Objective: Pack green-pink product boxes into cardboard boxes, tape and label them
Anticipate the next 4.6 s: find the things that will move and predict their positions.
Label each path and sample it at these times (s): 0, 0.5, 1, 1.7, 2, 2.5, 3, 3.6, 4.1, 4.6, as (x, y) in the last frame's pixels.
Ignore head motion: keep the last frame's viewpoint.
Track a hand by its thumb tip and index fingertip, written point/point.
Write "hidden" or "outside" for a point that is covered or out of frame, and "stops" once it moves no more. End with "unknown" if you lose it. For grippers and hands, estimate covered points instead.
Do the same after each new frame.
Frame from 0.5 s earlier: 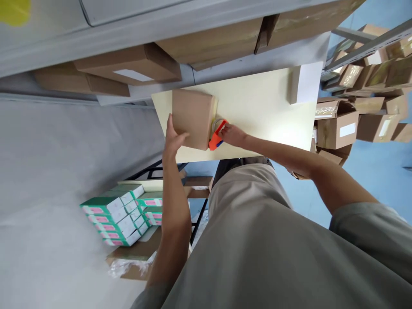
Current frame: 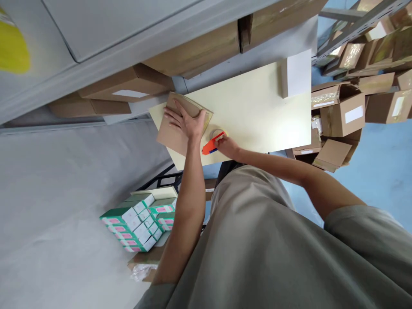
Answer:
flat brown cardboard box: (182, 124) (187, 129) (185, 137) (188, 138) (186, 139) (164, 166) (164, 166) (188, 138) (188, 139) (199, 134)
orange and blue tape dispenser: (214, 142) (233, 105) (220, 128) (226, 107) (225, 108) (169, 101) outside outside (80, 1) (80, 1)
left hand: (203, 115)/(177, 103) (212, 134)/(191, 109) (215, 145)/(206, 127) (213, 148)/(210, 130) (214, 147)/(212, 131) (150, 120)/(159, 111) (106, 94)/(111, 83) (213, 151)/(210, 141) (200, 139)/(194, 132) (171, 121)/(176, 129)
right hand: (221, 144)/(217, 142) (240, 108)/(238, 105) (228, 129)/(223, 127) (225, 116)/(228, 108) (221, 116)/(225, 117) (182, 117)/(188, 98) (78, 6)/outside (222, 137)/(220, 130) (212, 118)/(212, 128) (229, 124)/(220, 127)

